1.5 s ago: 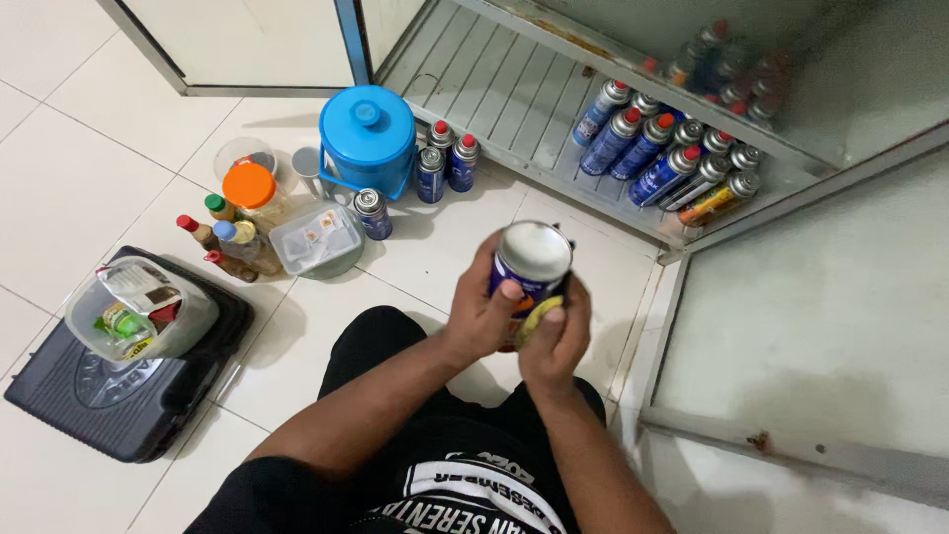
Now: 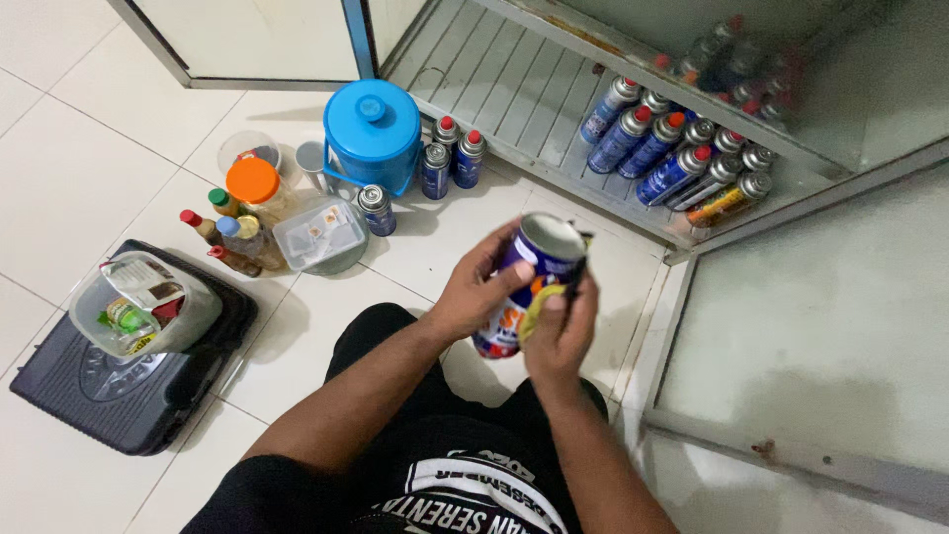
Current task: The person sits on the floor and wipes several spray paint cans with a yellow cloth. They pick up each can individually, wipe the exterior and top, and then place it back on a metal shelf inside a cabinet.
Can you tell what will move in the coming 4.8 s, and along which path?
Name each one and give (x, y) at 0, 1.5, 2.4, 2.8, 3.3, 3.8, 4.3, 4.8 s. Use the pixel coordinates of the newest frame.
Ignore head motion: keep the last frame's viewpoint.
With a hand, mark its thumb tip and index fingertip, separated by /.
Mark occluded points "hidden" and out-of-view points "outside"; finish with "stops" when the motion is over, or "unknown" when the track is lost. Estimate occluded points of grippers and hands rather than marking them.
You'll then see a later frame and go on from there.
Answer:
blue and white gas can with red cap: (525, 285) (532, 283) (468, 171) (504, 103) (529, 44) (529, 42) (540, 48) (550, 24)
yellow and grey cloth: (549, 300) (564, 276) (489, 181) (523, 115) (560, 52) (564, 34) (573, 32) (584, 17)
left hand: (524, 270)/(525, 227) (523, 277)/(529, 241) (480, 168)/(461, 135) (502, 93)/(499, 71) (535, 13)/(528, 9) outside (531, 10)/(538, 5) (547, 11)/outside
right hand: (556, 294)/(563, 257) (576, 284)/(585, 246) (499, 174)/(502, 149) (536, 103)/(539, 86) (559, 48)/(570, 26) (554, 41)/(579, 4) (568, 36)/outside (575, 28)/outside

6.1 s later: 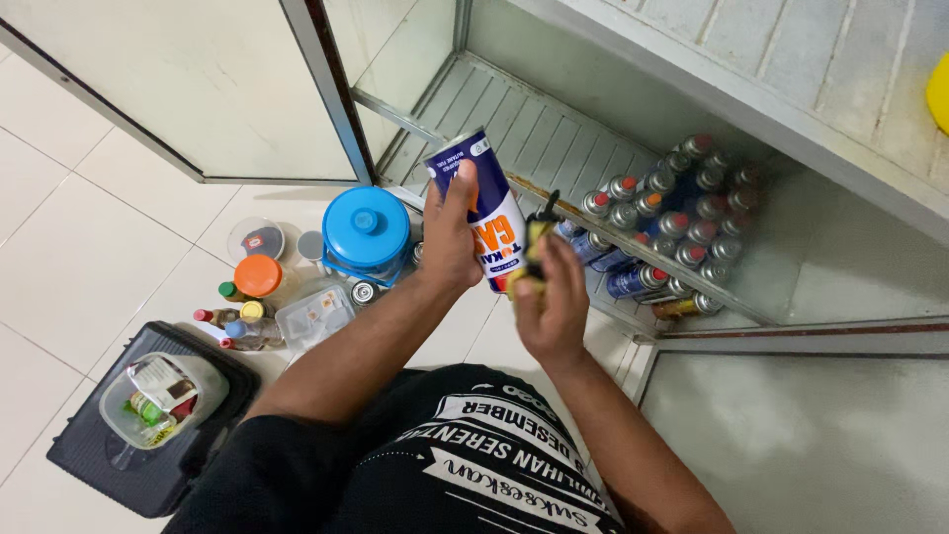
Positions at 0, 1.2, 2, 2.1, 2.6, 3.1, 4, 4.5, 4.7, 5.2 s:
blue and white gas can with red cap: (480, 211) (488, 187) (484, 197) (485, 194) (477, 196) (477, 197) (556, 282) (542, 251) (552, 281) (543, 254)
yellow and grey cloth: (532, 252) (504, 313) (538, 321) (537, 318) (528, 259) (531, 286) (622, 236) (560, 255) (603, 238) (555, 291)
left hand: (463, 166)/(474, 167) (418, 141)/(509, 135) (411, 147)/(490, 103) (420, 148)/(489, 114) (432, 144)/(478, 166) (419, 157)/(490, 155) (577, 289)/(560, 229) (517, 217)/(545, 203) (555, 252)/(568, 215) (527, 231)/(533, 191)
right hand: (526, 279)/(539, 245) (524, 283)/(536, 237) (565, 256)/(541, 242) (552, 268)/(543, 239) (514, 283)/(531, 255) (528, 279)/(553, 237) (675, 208)/(667, 182) (539, 281)/(565, 242) (611, 260)/(628, 211) (577, 279)/(596, 237)

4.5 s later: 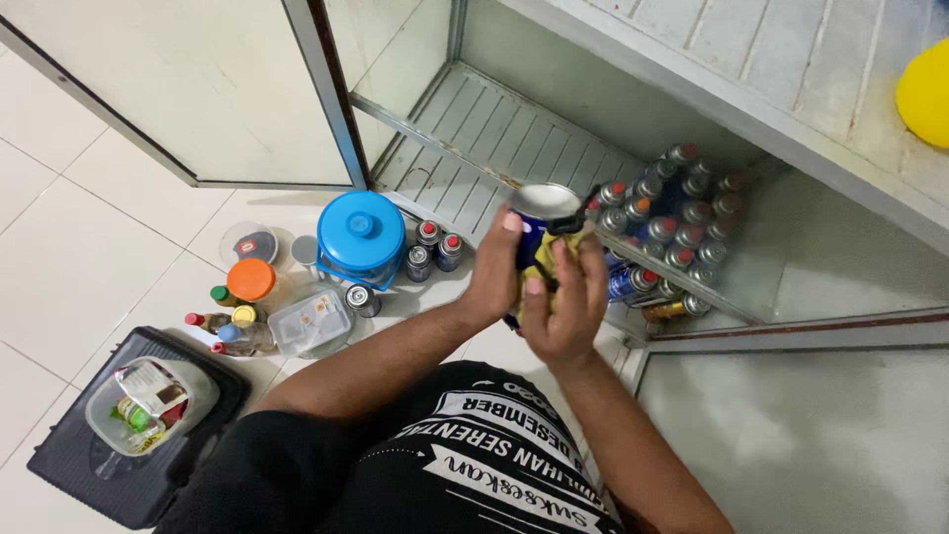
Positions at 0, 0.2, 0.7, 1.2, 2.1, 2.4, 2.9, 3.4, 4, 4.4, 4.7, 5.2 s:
blue and white gas can with red cap: (537, 249) (546, 278) (537, 251) (538, 255) (560, 279) (535, 251) (536, 281) (514, 297) (516, 292) (524, 303) (534, 284) (525, 268)
yellow and grey cloth: (555, 252) (596, 235) (550, 287) (547, 302) (615, 238) (562, 275) (594, 237) (556, 224) (554, 209) (561, 221) (588, 252) (592, 271)
left hand: (512, 216)/(539, 202) (549, 250)/(562, 214) (523, 229)/(528, 191) (562, 269)/(532, 201) (581, 284)/(561, 220) (551, 240)/(527, 192) (551, 249)/(551, 207) (532, 222)/(560, 241) (533, 212)/(561, 233) (541, 225)/(567, 237) (576, 284)/(574, 234) (559, 303)/(566, 227)
right hand: (534, 278)/(559, 239) (604, 255)/(620, 209) (571, 275)/(589, 234) (591, 273)/(569, 248) (681, 262)/(641, 216) (580, 288)/(572, 243) (596, 263)/(609, 226) (547, 273)/(541, 251) (553, 264)/(546, 249) (559, 271)/(560, 253) (611, 256)/(597, 241) (589, 286)/(586, 277)

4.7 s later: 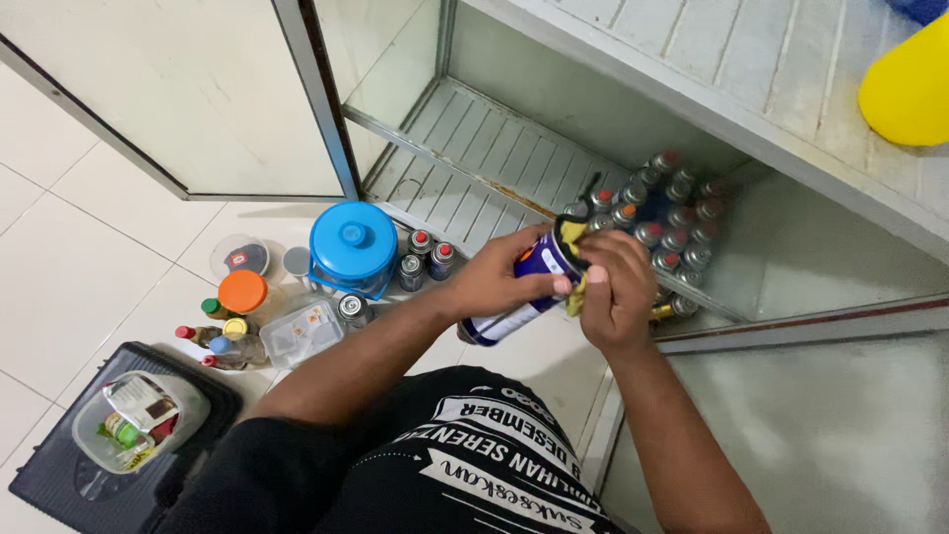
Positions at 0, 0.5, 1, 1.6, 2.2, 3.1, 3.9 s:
blue and white gas can with red cap: (522, 291) (513, 275) (508, 281) (501, 273) (505, 274) (499, 246) (501, 240)
yellow and grey cloth: (574, 258) (578, 277) (567, 289) (567, 306) (575, 289) (568, 307) (576, 284)
left hand: (563, 289)/(560, 241) (547, 308)/(552, 235) (543, 311)/(552, 247) (536, 322)/(552, 239) (541, 325)/(561, 240) (538, 303)/(558, 227) (545, 296)/(562, 225)
right hand: (595, 262)/(582, 248) (575, 291)/(572, 282) (574, 303)/(568, 271) (565, 306)/(554, 282) (571, 296)/(556, 269) (572, 290)/(556, 267) (580, 283)/(569, 267)

